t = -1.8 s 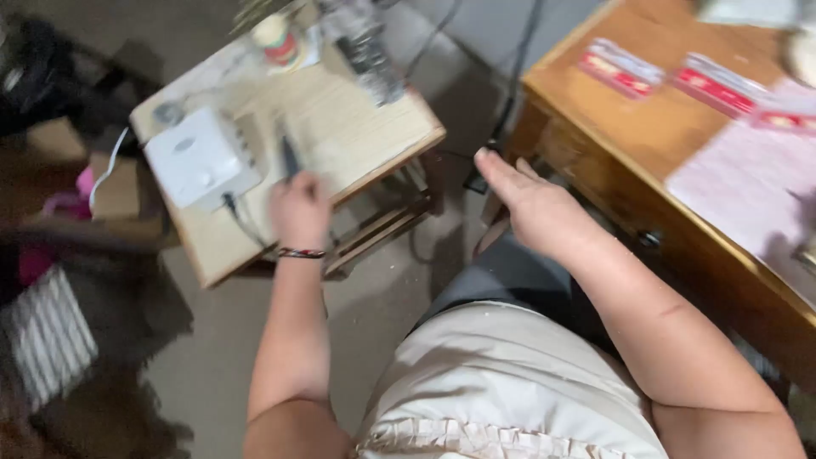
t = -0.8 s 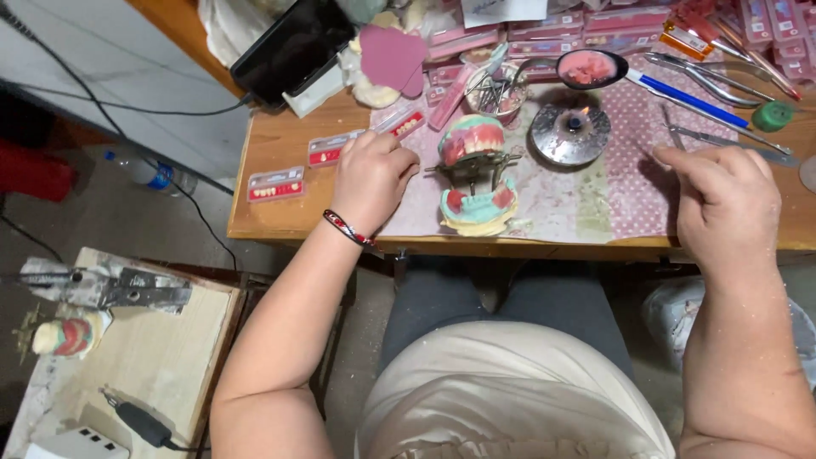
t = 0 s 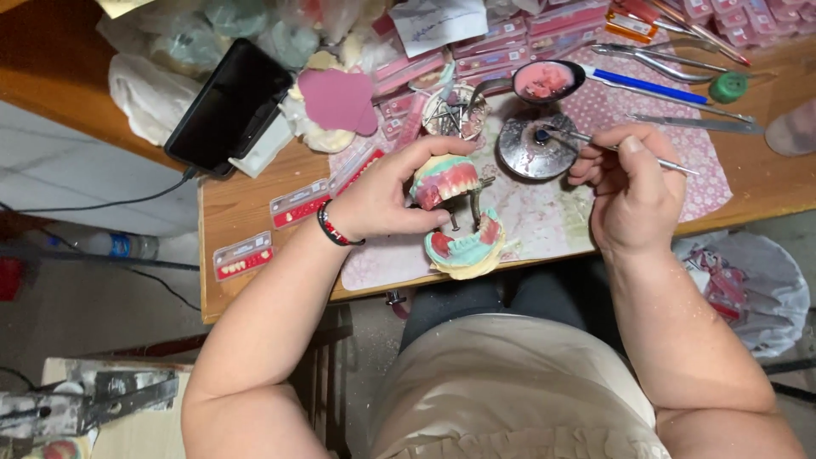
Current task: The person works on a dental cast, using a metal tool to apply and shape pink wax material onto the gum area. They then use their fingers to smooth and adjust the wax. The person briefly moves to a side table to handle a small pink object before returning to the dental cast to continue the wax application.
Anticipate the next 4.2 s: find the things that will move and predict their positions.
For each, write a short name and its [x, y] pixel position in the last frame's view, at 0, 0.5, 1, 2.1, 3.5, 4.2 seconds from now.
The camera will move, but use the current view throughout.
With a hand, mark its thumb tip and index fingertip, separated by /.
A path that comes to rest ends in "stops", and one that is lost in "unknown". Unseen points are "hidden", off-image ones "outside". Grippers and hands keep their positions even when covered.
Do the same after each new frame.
dental cast on hinged articulator: [456, 214] [492, 204] [488, 206] stops
metal wax carving tool: [625, 152] [633, 148] [642, 126] [636, 112] [634, 141] [631, 127]
left hand: [449, 215]/[467, 150] [477, 193]/[500, 138] [472, 189]/[480, 135] stops
right hand: [625, 142]/[602, 140] [631, 134]/[622, 130] [620, 95]/[601, 100] [609, 84]/[591, 91] [602, 109]/[585, 118] [607, 103]/[590, 108]

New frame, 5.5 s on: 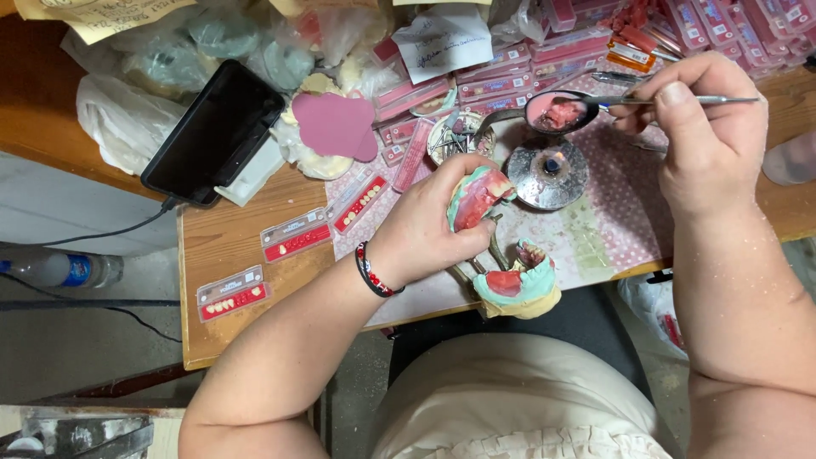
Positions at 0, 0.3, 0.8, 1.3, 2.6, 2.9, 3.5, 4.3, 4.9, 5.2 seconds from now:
metal wax carving tool: [666, 101] [662, 101] [655, 94] [646, 90] [643, 150] [654, 155] [643, 120] [638, 121] [648, 102] [648, 148]
right hand: [662, 84]/[644, 93] [662, 84]/[645, 94] [663, 76]/[642, 88] [657, 71]/[636, 87] [647, 139]/[618, 141] [659, 143]/[629, 144] [642, 108]/[623, 111] [642, 110]/[621, 116] [665, 83]/[638, 94] [668, 131]/[641, 138]

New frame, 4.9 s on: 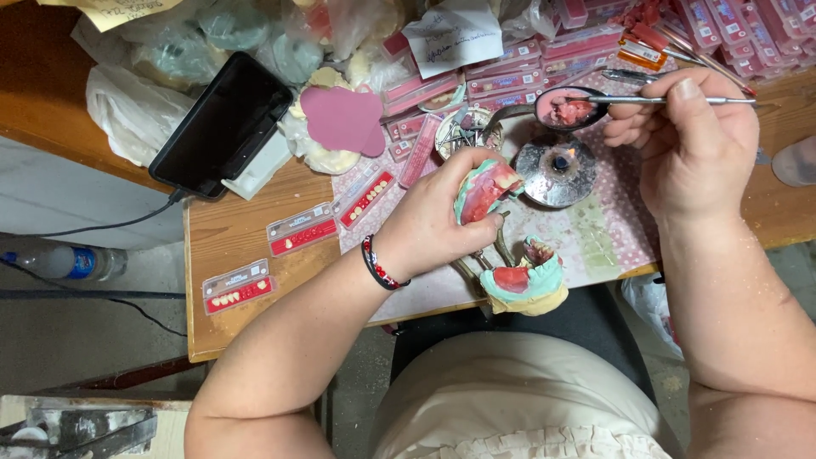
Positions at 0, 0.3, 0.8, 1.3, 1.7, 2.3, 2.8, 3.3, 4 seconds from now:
metal wax carving tool: [660, 99] [661, 145] [653, 165] [648, 165] [600, 214] [542, 238] [542, 242] [549, 244] [662, 172]
left hand: [497, 220]/[497, 166] [494, 223]/[503, 165] [493, 236]/[515, 171] [492, 232]/[511, 170] [491, 229]/[504, 164] [493, 225]/[498, 163] [493, 225]/[499, 162] [491, 226]/[498, 164] [479, 228]/[502, 165]
right hand: [678, 80]/[649, 91] [679, 129]/[652, 135] [674, 156]/[651, 156] [674, 156]/[651, 159] [630, 208]/[604, 206] [578, 277]/[552, 251] [573, 275]/[550, 255] [582, 270]/[554, 249] [651, 211]/[659, 180]

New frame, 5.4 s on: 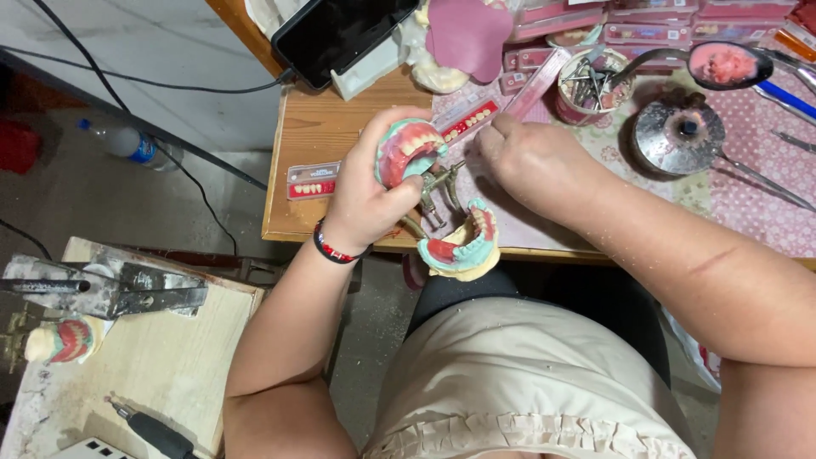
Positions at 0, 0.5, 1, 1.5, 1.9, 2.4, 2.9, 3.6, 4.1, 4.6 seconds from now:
dental cast on hinged articulator: [436, 198] [559, 192] [582, 204] [584, 210] [583, 211] [579, 208] [558, 200] [562, 206] stops
small artificial tooth: hidden hidden hidden [610, 204] [604, 202] [594, 195] hidden hidden hidden hidden
left hand: [415, 177]/[422, 109] [535, 171]/[592, 107] [565, 194]/[632, 135] [580, 206]/[632, 144] [578, 210]/[633, 147] [571, 203]/[626, 141] [569, 194]/[581, 132] [552, 200]/[559, 211] [555, 196]/[556, 212] [556, 202]/[554, 217]
right hand: [486, 156]/[492, 152] [641, 187]/[662, 176] [652, 194]/[652, 191] [603, 207]/[615, 216] [601, 215]/[607, 215] [596, 210]/[597, 197] [583, 193]/[590, 147] [567, 198]/[582, 159] stops

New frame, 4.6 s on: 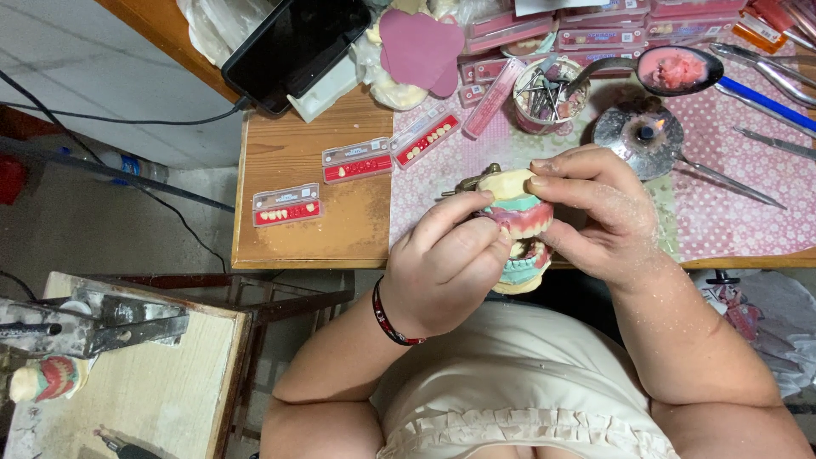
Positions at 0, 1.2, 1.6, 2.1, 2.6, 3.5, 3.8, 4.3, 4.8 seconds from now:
left hand: [505, 228]/[505, 244] [503, 228]/[507, 238] [503, 229]/[508, 238] [499, 232]/[503, 240] [502, 227]/[505, 239] [491, 229]/[504, 176] [494, 233]/[504, 188] [499, 239]/[508, 198] [501, 234]/[510, 198]
right hand: [526, 221]/[536, 185] [528, 221]/[535, 185] [531, 224]/[536, 184] [531, 226]/[534, 185] [530, 224]/[535, 184] [559, 311]/[541, 170] [529, 297]/[542, 179] stops

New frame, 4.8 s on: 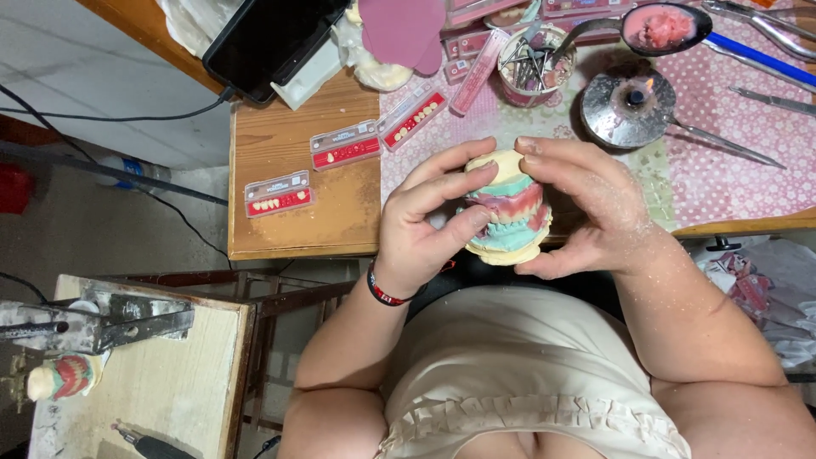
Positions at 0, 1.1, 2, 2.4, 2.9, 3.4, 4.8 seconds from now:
dental cast on hinged articulator: [506, 207] [507, 206] [514, 189] [525, 174] [519, 163] [541, 175] [574, 172]
metal wax carving tool: [724, 144] [724, 144] [724, 144] [724, 144] [724, 144] [739, 117] [723, 129]
left hand: [485, 210]/[492, 173] [488, 203]/[489, 168] [494, 189]/[522, 118] [506, 163]/[517, 104] [476, 137]/[484, 78] [530, 150]/[543, 82] [564, 146]/[580, 82]
right hand: [517, 269]/[529, 163] [519, 268]/[528, 161] [542, 237]/[539, 130] [552, 211]/[559, 157] [638, 159]/[661, 142] [692, 171]/[732, 114] [739, 121]/[706, 103]

